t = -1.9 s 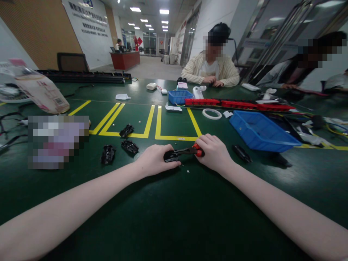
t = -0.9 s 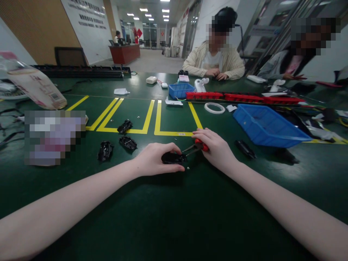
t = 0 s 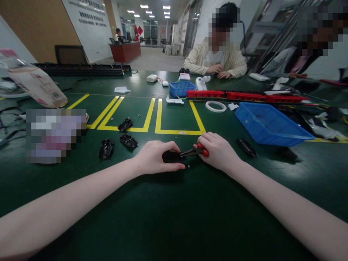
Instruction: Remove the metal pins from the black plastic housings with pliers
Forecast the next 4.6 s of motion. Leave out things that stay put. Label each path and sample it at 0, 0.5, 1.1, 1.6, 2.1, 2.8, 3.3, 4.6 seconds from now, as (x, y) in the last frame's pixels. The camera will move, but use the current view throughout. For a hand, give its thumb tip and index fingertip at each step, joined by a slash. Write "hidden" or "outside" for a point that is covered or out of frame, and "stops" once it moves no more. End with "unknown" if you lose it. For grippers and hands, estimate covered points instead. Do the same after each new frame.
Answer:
black plastic housing: (172, 157) (173, 158) (173, 155) (173, 155) (173, 154) (174, 153) (172, 153) (178, 151)
left hand: (184, 167)/(179, 155) (184, 167)/(179, 154) (184, 164)/(184, 152) (183, 163)/(183, 152) (183, 159)/(180, 149) (183, 160)/(179, 147) (184, 160)/(179, 152) (184, 168)/(184, 138)

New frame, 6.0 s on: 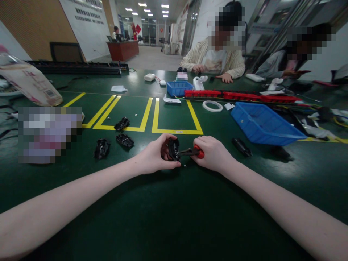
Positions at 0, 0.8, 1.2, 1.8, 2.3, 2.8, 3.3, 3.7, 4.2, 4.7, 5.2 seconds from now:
black plastic housing: (172, 149) (172, 158) (172, 161) (171, 159) stops
left hand: (180, 166)/(178, 141) (185, 168)/(175, 155) (186, 173)/(170, 160) (181, 165)/(170, 156) (182, 171)/(169, 159) (182, 168)/(167, 155) (181, 167)/(169, 152) (182, 169)/(170, 158) (181, 167)/(170, 161) (181, 167)/(169, 157) (181, 166)/(172, 162)

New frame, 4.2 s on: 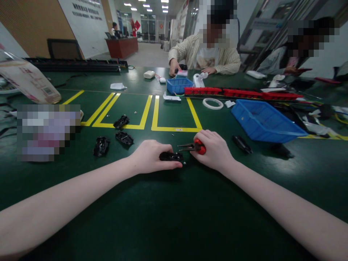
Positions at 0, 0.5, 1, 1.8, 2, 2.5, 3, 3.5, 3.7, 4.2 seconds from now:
left hand: (181, 165)/(170, 159) (181, 164)/(169, 155) (181, 164)/(172, 160) (180, 164)/(172, 151) (180, 164)/(175, 156) (179, 160)/(173, 148) (176, 163)/(180, 141) (176, 180)/(182, 150) (182, 178)/(180, 150) (184, 172)/(177, 146)

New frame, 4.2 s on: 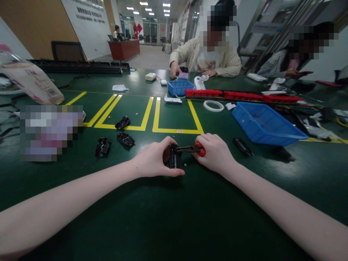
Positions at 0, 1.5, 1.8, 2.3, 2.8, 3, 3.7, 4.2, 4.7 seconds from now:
left hand: (185, 174)/(178, 148) (187, 171)/(177, 151) (186, 168)/(176, 147) (185, 171)/(177, 147) (185, 171)/(182, 144) (185, 171)/(181, 148) (185, 170)/(182, 147) (184, 173)/(184, 144) (183, 160)/(181, 153)

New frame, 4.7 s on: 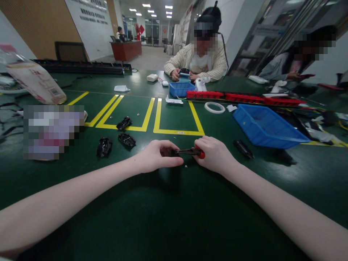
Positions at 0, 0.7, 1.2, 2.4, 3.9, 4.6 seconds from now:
left hand: (183, 161)/(181, 154) (184, 175)/(186, 146) (180, 168)/(185, 147) (174, 166)/(187, 151) (181, 163)/(175, 153) (182, 163)/(176, 158)

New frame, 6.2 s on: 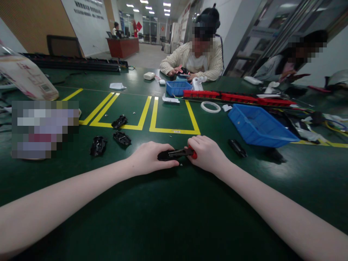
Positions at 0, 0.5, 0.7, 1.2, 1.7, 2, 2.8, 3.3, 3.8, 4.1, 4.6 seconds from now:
red-handled needle-nose pliers: (191, 152) (192, 153) (192, 151) (194, 150) (200, 151) (204, 153) (201, 160) stops
left hand: (178, 163)/(176, 155) (179, 164)/(176, 157) (178, 164)/(173, 158) (177, 162)/(172, 155) (177, 162)/(171, 157) (176, 161)/(172, 156) (173, 165)/(165, 162) (172, 165)/(165, 162) (172, 165)/(165, 161) (172, 167)/(166, 161) (172, 165)/(168, 158)
right hand: (188, 149)/(189, 150) (189, 149)/(190, 150) (189, 150)/(190, 147) (185, 153)/(191, 146) (203, 162)/(201, 139) (206, 161)/(206, 142) (203, 168)/(202, 151) (203, 169)/(203, 152) (204, 169)/(203, 154) (203, 169)/(203, 154) (204, 167)/(204, 151)

